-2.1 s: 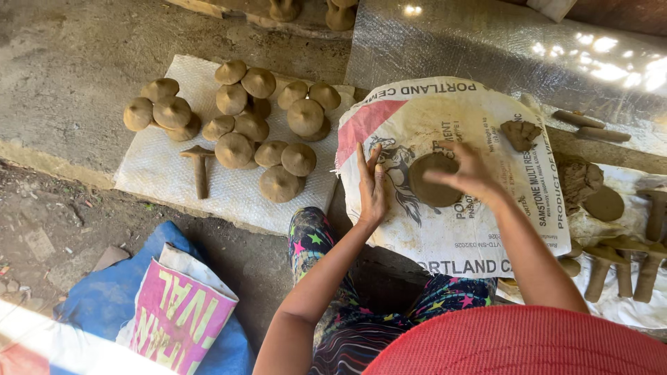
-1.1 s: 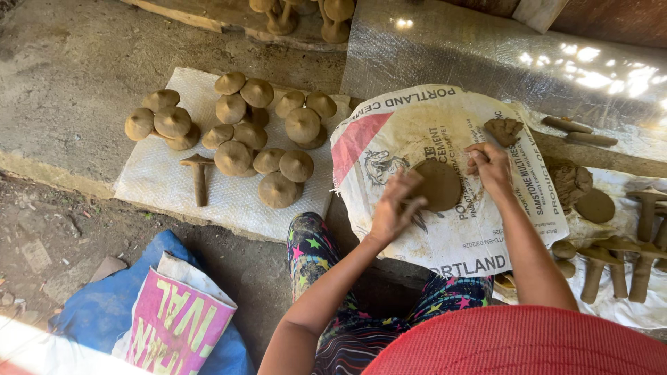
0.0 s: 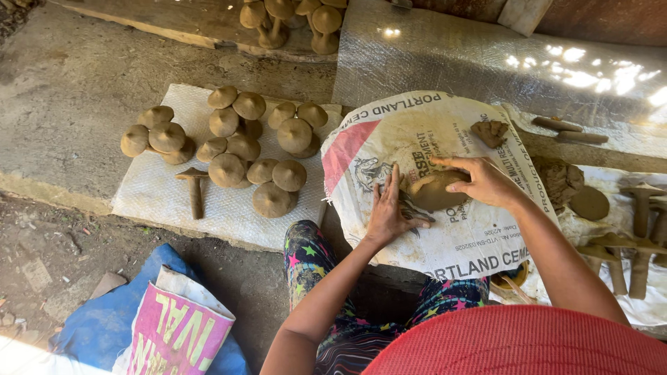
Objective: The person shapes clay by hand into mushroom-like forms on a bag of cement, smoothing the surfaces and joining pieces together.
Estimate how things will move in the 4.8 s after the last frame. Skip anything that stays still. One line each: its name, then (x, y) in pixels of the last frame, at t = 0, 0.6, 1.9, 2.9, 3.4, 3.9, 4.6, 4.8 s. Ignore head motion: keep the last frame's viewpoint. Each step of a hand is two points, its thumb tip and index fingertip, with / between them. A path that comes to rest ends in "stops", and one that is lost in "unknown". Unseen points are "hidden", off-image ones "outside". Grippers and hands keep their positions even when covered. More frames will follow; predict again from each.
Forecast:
left hand: (430, 230)/(393, 167) (425, 224)/(408, 175) (426, 216)/(407, 181) (422, 218)/(408, 183) (423, 216)/(407, 183) (431, 219)/(418, 157) (430, 221)/(427, 159) (428, 221)/(424, 156)
right hand: (447, 191)/(434, 160) (462, 203)/(455, 163) (437, 231)/(446, 225) (443, 195)/(436, 168) (445, 190)/(434, 163) (440, 188)/(458, 169) (451, 171)/(455, 163) (443, 175)/(452, 166)

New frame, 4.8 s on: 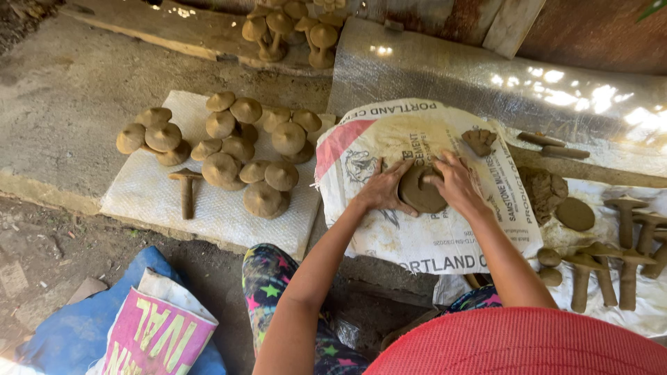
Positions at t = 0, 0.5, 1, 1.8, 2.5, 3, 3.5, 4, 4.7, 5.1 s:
left hand: (413, 217)/(411, 157) (413, 220)/(405, 153) (414, 217)/(403, 146) (415, 216)/(405, 146) (416, 218)/(407, 148) (419, 218)/(407, 149) (420, 217)/(405, 149) (417, 219)/(405, 152) (419, 217)/(404, 150) (412, 208)/(400, 140)
right hand: (429, 175)/(437, 168) (417, 192)/(414, 158) (418, 183)/(413, 171) (418, 207)/(425, 188) (429, 210)/(430, 190) (426, 188)/(450, 165) (434, 181)/(448, 159) (429, 182)/(439, 158) (435, 184)/(458, 159) (440, 177)/(445, 161)

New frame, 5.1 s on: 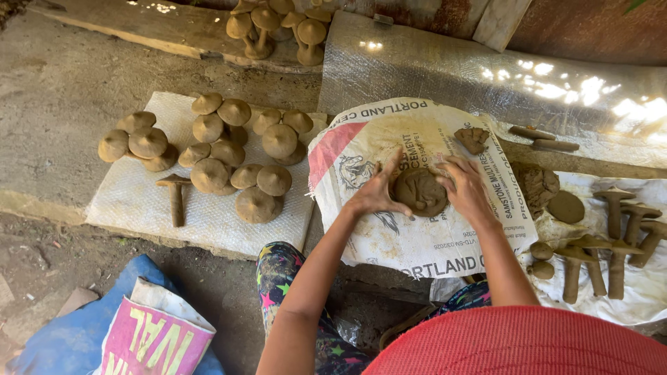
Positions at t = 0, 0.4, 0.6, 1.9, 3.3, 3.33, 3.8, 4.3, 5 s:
left hand: (411, 217)/(396, 146) (386, 163)/(372, 136) (391, 167)/(379, 138) (416, 210)/(405, 162) (417, 210)/(407, 163) (416, 210)/(407, 163) (415, 210)/(407, 161) stops
right hand: (438, 182)/(443, 165) (409, 191)/(418, 160) (421, 197)/(421, 173) (430, 169)/(420, 162) (446, 172)/(432, 156) (445, 173)/(432, 158) (428, 175)/(432, 157) (423, 175)/(434, 163) (414, 203)/(423, 194)

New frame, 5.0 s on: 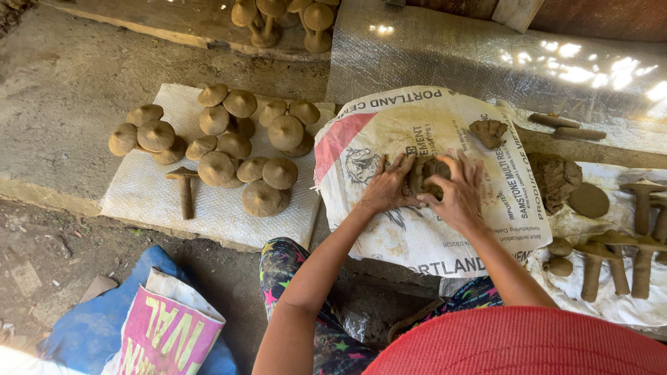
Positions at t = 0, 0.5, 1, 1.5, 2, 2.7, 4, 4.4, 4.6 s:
right hand: (421, 198)/(430, 190) (428, 214)/(441, 182) (429, 213)/(434, 188) (431, 216)/(440, 194) (434, 183)/(467, 141) (441, 179)/(449, 137) (444, 160)/(431, 136) (438, 158)/(429, 137) (438, 191)/(441, 176)

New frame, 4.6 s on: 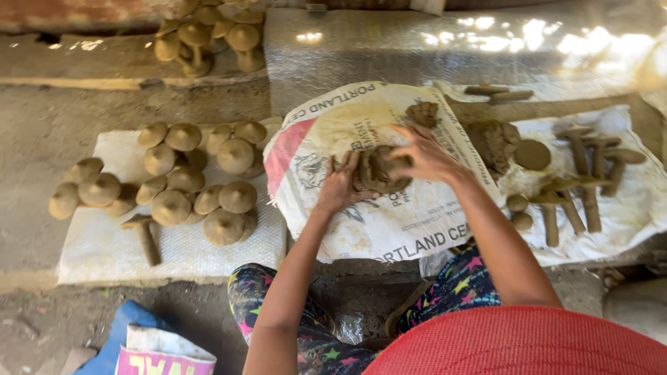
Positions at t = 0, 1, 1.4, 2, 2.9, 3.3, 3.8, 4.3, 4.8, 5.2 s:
left hand: (380, 198)/(354, 149) (380, 197)/(355, 147) (381, 198)/(356, 146) (378, 196)/(354, 143) (382, 199)/(358, 152) (382, 200)/(358, 149) (351, 160)/(322, 132) (345, 164)/(315, 137) (352, 167)/(321, 136) (352, 165)/(323, 134)
right hand: (393, 181)/(393, 165) (382, 196)/(383, 180) (384, 194)/(382, 180) (409, 196)/(409, 150) (406, 194)/(421, 170) (391, 206)/(398, 200) (416, 169)/(419, 165) (389, 175)/(388, 138) (392, 160)/(392, 143) (393, 199)/(394, 172)

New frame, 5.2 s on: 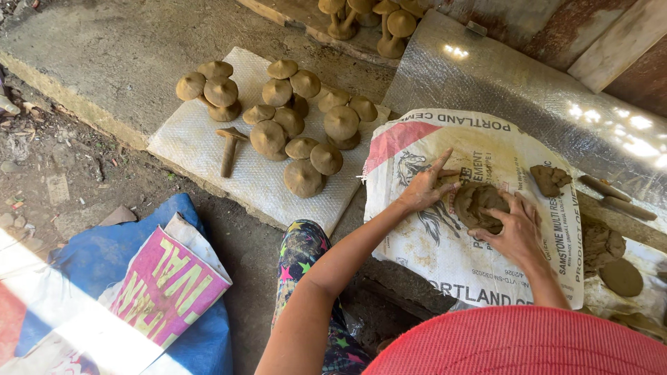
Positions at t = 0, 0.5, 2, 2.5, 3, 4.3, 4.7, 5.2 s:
round clay disc base: (482, 207) (479, 206) (496, 201) stops
long-stemmed clay mushroom: outside outside outside outside outside outside outside (665, 272)
left hand: (458, 186)/(449, 145) (457, 185)/(450, 145) (472, 202)/(477, 169) (436, 211)/(434, 170) (441, 203)/(426, 163) (406, 194)/(395, 160) (432, 194)/(419, 158) (502, 284)/(523, 247)
right hand: (472, 239)/(487, 215) (469, 236)/(482, 216) (523, 311)/(517, 304) (529, 349)/(558, 347) (591, 324)/(595, 322) (650, 339)/outside outside (571, 294)/(578, 276)

